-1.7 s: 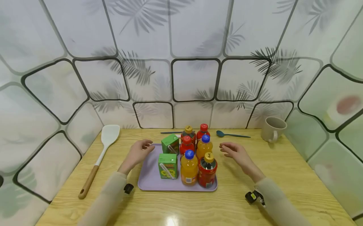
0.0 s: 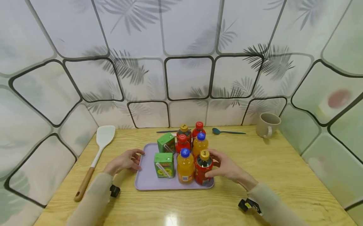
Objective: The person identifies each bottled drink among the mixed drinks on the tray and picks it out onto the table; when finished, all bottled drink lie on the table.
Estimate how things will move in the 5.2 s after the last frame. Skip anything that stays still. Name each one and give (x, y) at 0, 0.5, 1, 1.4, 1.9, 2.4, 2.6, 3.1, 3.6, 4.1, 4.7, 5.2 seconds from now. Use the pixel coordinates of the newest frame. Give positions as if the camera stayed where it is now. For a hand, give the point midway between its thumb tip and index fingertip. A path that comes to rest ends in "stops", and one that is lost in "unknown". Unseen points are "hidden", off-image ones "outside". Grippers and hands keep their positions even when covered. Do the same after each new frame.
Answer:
dark tea bottle with red label and yellow cap: (203, 169) (203, 169) (208, 165) (217, 159) (229, 151) (238, 148) (242, 147) (253, 143) (260, 142) stops
right hand: (203, 161) (202, 161) (207, 159) (217, 153) (229, 145) (238, 140) (243, 139) (255, 136) (262, 135) (262, 133) stops

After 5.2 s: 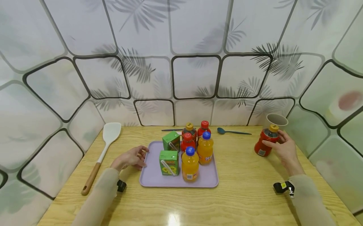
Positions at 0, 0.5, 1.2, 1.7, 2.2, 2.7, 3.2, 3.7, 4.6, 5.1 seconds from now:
right hand: (270, 133) (270, 133) (273, 133) (268, 136) (253, 138) (234, 141) (224, 142) (213, 142) (205, 141) (207, 141)

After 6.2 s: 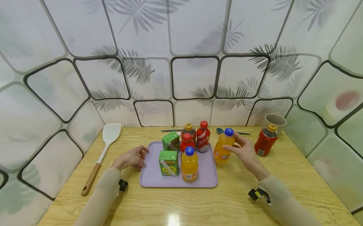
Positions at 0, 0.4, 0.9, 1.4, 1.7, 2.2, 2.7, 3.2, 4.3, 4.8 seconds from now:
orange soda bottle with blue cap: (224, 146) (233, 146) (244, 148) (254, 150) (259, 150) (266, 151) (270, 151) (273, 152) stops
right hand: (226, 137) (235, 137) (245, 139) (256, 140) (262, 141) (268, 141) (274, 142) (276, 142) (278, 142) (281, 140)

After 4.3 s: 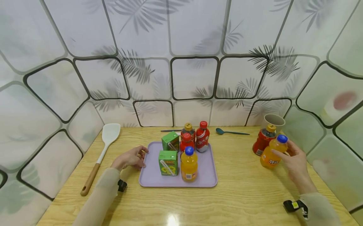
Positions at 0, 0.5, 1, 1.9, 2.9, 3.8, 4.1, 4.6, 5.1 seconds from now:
right hand: (277, 142) (280, 140) (286, 140) (261, 143) (221, 146) (206, 132) (204, 131) stops

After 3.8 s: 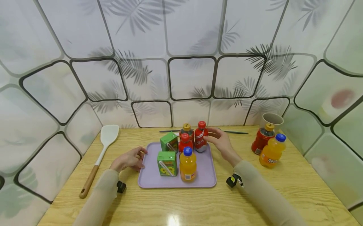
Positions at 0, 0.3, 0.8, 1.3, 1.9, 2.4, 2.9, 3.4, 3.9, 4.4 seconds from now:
red and white bottle with red cap: (201, 137) (201, 138) (201, 137) (202, 137) (207, 138) (216, 141) (229, 140) (237, 139) (243, 140) (253, 145)
right hand: (205, 132) (203, 131) (201, 131) (202, 130) (207, 131) (217, 133) (231, 133) (239, 133) (245, 133) (256, 138)

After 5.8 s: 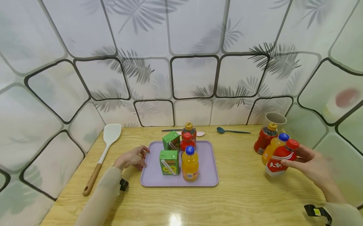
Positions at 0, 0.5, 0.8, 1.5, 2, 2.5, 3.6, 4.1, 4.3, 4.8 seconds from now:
red and white bottle with red cap: (281, 159) (286, 163) (286, 164) stops
right hand: (284, 152) (289, 155) (288, 157) (289, 157) (290, 158) (292, 158) (292, 139) (270, 139) (258, 141) (235, 146)

